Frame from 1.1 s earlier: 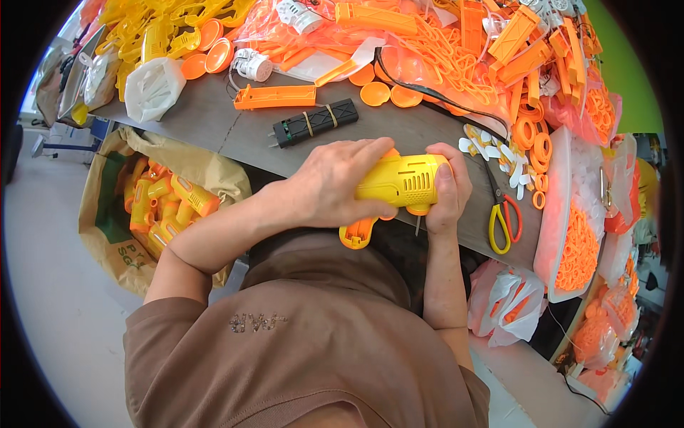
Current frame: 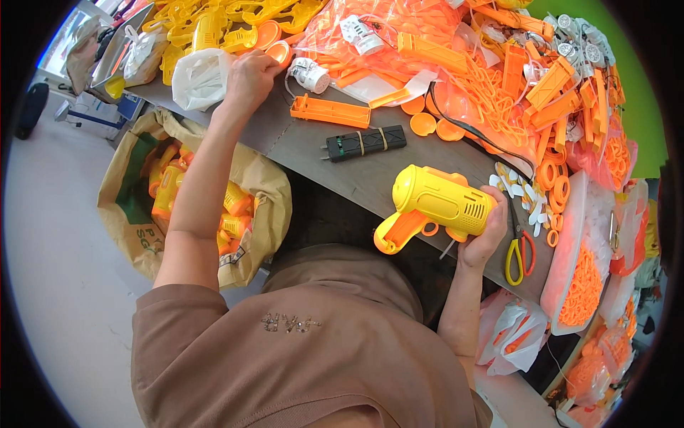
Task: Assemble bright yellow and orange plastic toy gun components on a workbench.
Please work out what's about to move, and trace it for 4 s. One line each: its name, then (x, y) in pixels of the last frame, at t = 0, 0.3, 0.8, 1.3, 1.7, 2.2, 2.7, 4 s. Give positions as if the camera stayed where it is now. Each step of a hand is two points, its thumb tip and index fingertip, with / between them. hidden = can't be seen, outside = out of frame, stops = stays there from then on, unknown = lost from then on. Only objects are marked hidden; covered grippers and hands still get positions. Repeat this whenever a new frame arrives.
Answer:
yellow and orange toy gun: (438, 205) (438, 204) (455, 194) (421, 225) (387, 302) (419, 234) (450, 187) (433, 188)
round orange end cap: (278, 53) (275, 59) (343, 112) (380, 205) (337, 286) (381, 207) hidden hidden
left hand: (278, 68)/(272, 63) (265, 59)/(265, 61) (311, 80)/(324, 81) (387, 159)/(408, 174) (393, 226)/(416, 259) (412, 148)/(433, 181) (438, 195)/(442, 152) (433, 178)/(440, 158)
right hand: (502, 207)/(484, 188) (504, 207)/(486, 188) (517, 213)/(498, 189) (483, 245)/(472, 216) (416, 334)/(437, 296) (481, 244)/(466, 233) (495, 115)/(501, 115) (449, 180)/(449, 176)

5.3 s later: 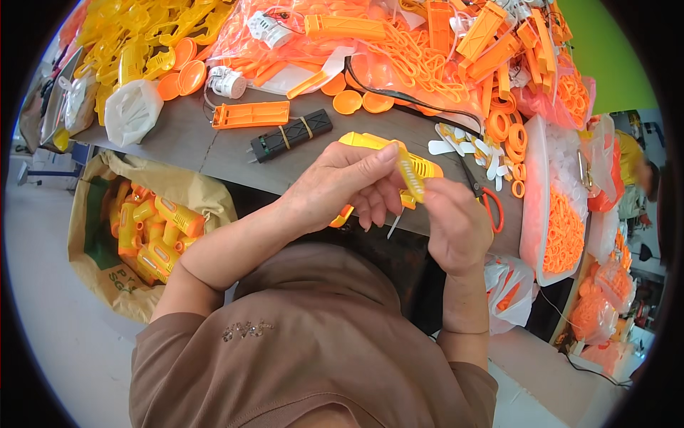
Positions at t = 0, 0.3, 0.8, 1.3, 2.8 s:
yellow and orange toy gun: (389, 163) (389, 163) (389, 163) (389, 163) (374, 168)
yellow label sticker: (409, 173) (392, 182) (389, 188) (389, 206) (383, 165)
left hand: (394, 154)/(402, 178) (383, 157)/(388, 181) (379, 171)/(383, 183) (374, 193)/(367, 206) (341, 179)/(373, 160)
right hand: (430, 196)/(429, 191) (415, 206)/(421, 192) (404, 202)/(423, 181) (386, 222)/(406, 205) (391, 183)/(403, 155)

